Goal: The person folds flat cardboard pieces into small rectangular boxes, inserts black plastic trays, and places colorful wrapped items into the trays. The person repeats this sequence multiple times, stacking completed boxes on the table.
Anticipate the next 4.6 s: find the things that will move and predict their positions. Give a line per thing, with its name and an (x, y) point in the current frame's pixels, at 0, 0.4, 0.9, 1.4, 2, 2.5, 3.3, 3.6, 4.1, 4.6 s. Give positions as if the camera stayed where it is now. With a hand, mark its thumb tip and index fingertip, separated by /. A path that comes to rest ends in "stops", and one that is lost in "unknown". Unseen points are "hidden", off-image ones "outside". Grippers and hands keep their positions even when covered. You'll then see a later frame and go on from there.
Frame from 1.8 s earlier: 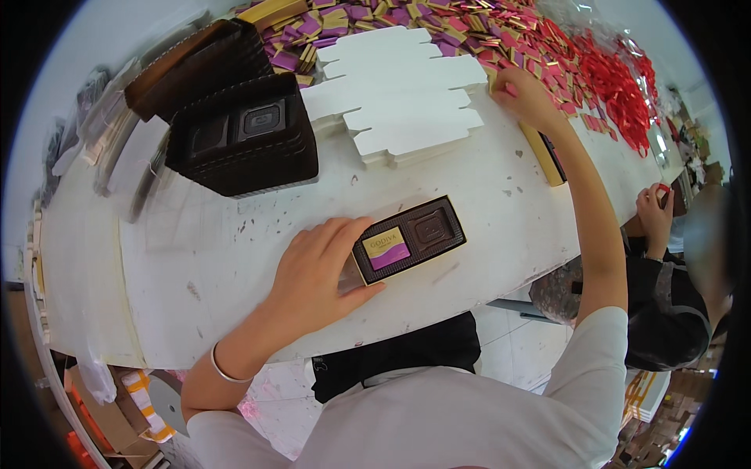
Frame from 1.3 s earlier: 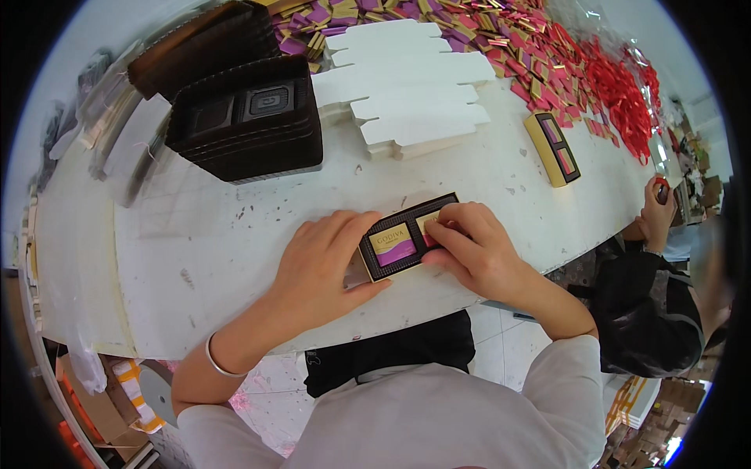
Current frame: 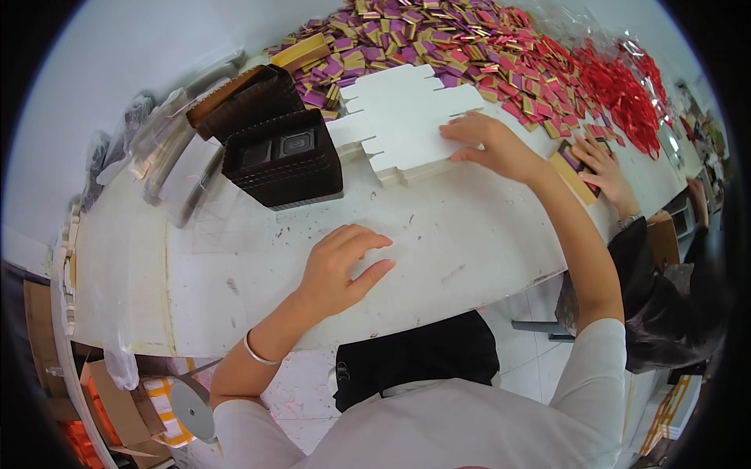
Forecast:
gold and white folding cardboard box: (405, 117) (424, 121) (435, 269) (431, 271) (421, 296) (435, 285) (420, 281) (438, 274) (443, 264) (430, 272)
left hand: (386, 264)/(386, 246) (397, 261)/(388, 234) (412, 306)/(421, 293) (422, 294)/(412, 288) (397, 281)/(393, 271) (406, 267)/(411, 257) (417, 323)/(410, 285) (411, 345)/(432, 289) (437, 318)/(434, 313) (448, 337)/(443, 320)
right hand: (457, 162)/(443, 133) (502, 133)/(499, 127) (469, 300)/(468, 286) (462, 282)/(456, 274) (470, 339)/(458, 310) (444, 320)/(438, 305) (448, 279)/(443, 268) (456, 332)/(459, 311) (449, 321)/(447, 302) (460, 324)/(451, 314)

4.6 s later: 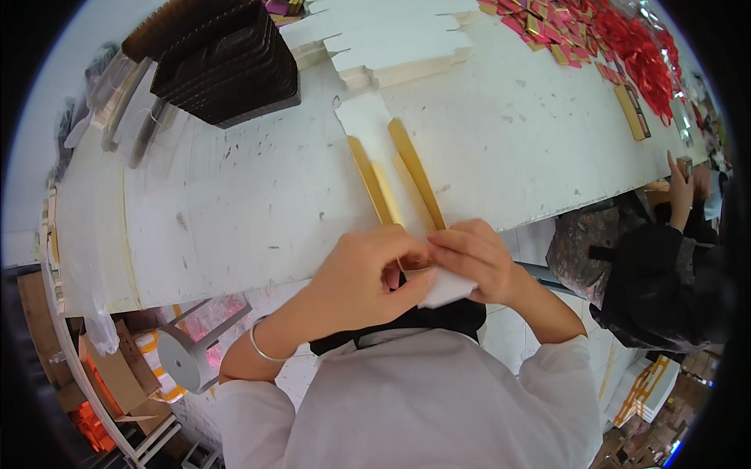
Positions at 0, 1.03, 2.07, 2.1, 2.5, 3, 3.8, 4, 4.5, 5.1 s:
gold and white folding cardboard box: (400, 193) (400, 189) (376, 179) (377, 179) (366, 171) (361, 199) (368, 186) (366, 188) (366, 196) (379, 161)
left hand: (426, 278)/(419, 257) (409, 262)/(408, 252) (373, 253)/(367, 229) (372, 254)/(365, 230) (383, 233)/(375, 227) (381, 281)/(377, 243) (365, 259)/(366, 248) (350, 264)/(359, 258) (328, 224)/(354, 136) (360, 207)/(341, 131)
right hand: (441, 261)/(430, 248) (434, 264)/(427, 250) (444, 224)/(420, 215) (439, 231)/(419, 223) (398, 232)/(402, 225) (406, 265)/(402, 263) (398, 248)/(387, 236) (405, 248)/(400, 244) (453, 228)/(419, 232) (262, 54)/(268, 45)

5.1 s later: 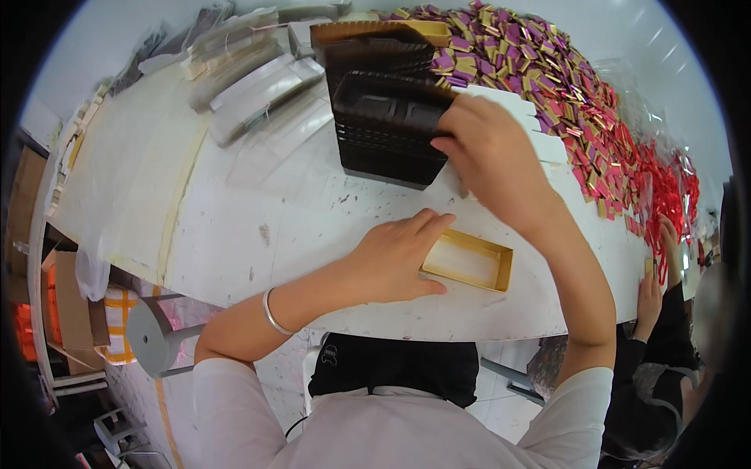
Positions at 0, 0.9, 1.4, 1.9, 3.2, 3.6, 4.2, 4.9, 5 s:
gold and white folding cardboard box: (466, 260) (475, 264) (482, 269) (469, 267) (475, 269) (478, 268) stops
black plastic tray: (393, 108) (494, 269) (485, 264) (474, 261) (478, 265) (481, 264) stops
purple and gold wrapped chocolate: hidden hidden hidden hidden hidden (553, 124) (524, 243) (470, 263) (468, 258)
left hand: (435, 289)/(446, 225) (435, 280)/(459, 232) (436, 285)/(469, 219) (424, 281)/(457, 227) (437, 299)/(452, 237) (439, 293)/(456, 235) (442, 292)/(460, 233) stops
right hand: (440, 142)/(452, 140) (506, 255)/(526, 226) (514, 297)/(493, 262) (524, 290)/(505, 265) (538, 134)/(540, 133) (541, 119)/(548, 123) (529, 255)/(528, 245) (474, 263)/(476, 257) (468, 260)/(473, 256)

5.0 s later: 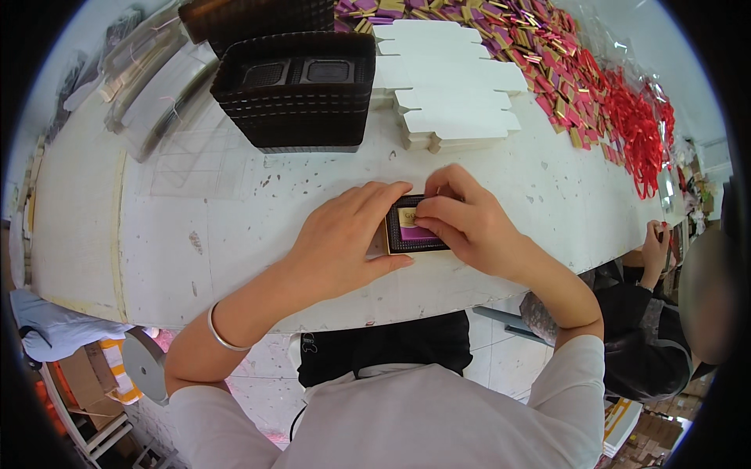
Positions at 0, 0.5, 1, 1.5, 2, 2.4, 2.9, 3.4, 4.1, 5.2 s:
gold and white folding cardboard box: (434, 225) (429, 224) (423, 228) (430, 232) (433, 233) (433, 234) (471, 228) (553, 177) stops
black plastic tray: (434, 222) (433, 219) (428, 224) (433, 228) (433, 230) (435, 231) (473, 226) (560, 174) stops
purple and gold wrapped chocolate: (418, 224) (406, 226) (409, 226) (419, 238) (420, 237) (419, 239) (455, 228) (553, 168) stops
pink and gold wrapped chocolate: hidden hidden (553, 108) (480, 219) (465, 235) (461, 223) (497, 227) (572, 186) stops
gold and white folding cardboard box: (446, 80) (446, 80) (446, 80) (446, 80) (446, 80) (446, 80) (446, 80) (446, 80) (447, 79) (426, 275)
left hand: (405, 262)/(408, 188) (403, 261)/(408, 190) (390, 265)/(408, 210) (406, 279)/(417, 220) (408, 276)/(417, 218) (407, 276)/(419, 220) (408, 279)/(422, 219) (368, 381)/(370, 372) (330, 373)/(329, 364) (398, 319)/(402, 297)
right hand: (421, 224)/(425, 219) (409, 238)/(406, 236) (545, 108)/(552, 101) (467, 253)/(481, 233) (465, 260)/(467, 229) (464, 246)/(459, 223) (493, 259)/(492, 226) (460, 153)/(470, 120) (457, 125)/(445, 95) (428, 305)/(433, 288)

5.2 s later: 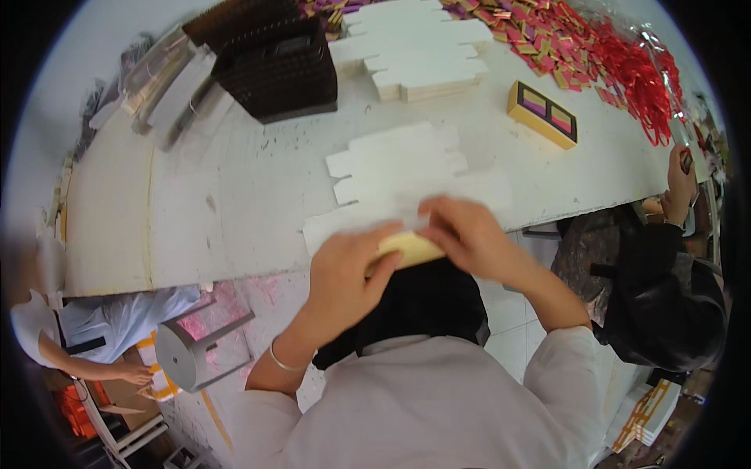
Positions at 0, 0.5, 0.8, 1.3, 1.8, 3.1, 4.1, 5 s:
gold and white folding cardboard box: (405, 199) (401, 207) (400, 207) (380, 221) (374, 212) (402, 213) (410, 201) (413, 197)
left hand: (393, 258)/(393, 233) (398, 274)/(399, 249) (399, 238)/(391, 228) (355, 224)/(363, 188) (368, 189)/(385, 155) (381, 283)/(395, 258) (437, 290)/(427, 237) (408, 266)/(413, 256)
right hand: (423, 244)/(426, 226) (445, 269)/(429, 245) (435, 234)/(427, 226) (454, 260)/(435, 230) (402, 244)/(402, 227) (432, 268)/(450, 257) (435, 269)/(431, 255) (435, 273)/(433, 257)

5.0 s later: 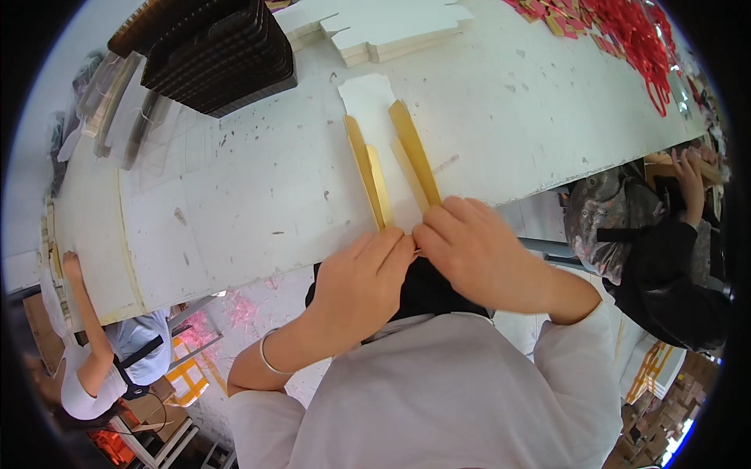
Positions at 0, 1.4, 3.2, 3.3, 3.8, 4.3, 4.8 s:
gold and white folding cardboard box: (395, 178) (361, 180) (364, 173) (365, 173) (367, 172) (379, 169) (350, 141)
left hand: (401, 254)/(405, 244) (381, 242)/(375, 232) (378, 241)/(370, 205) (378, 238)/(375, 213) (365, 240)/(378, 207) (384, 244)/(379, 230) (331, 202)/(323, 120)
right hand: (432, 256)/(428, 240) (410, 228)/(411, 220) (402, 232)/(389, 214) (405, 235)/(394, 218) (405, 239)/(401, 225) (397, 120)/(379, 111) (379, 61)/(393, 36)

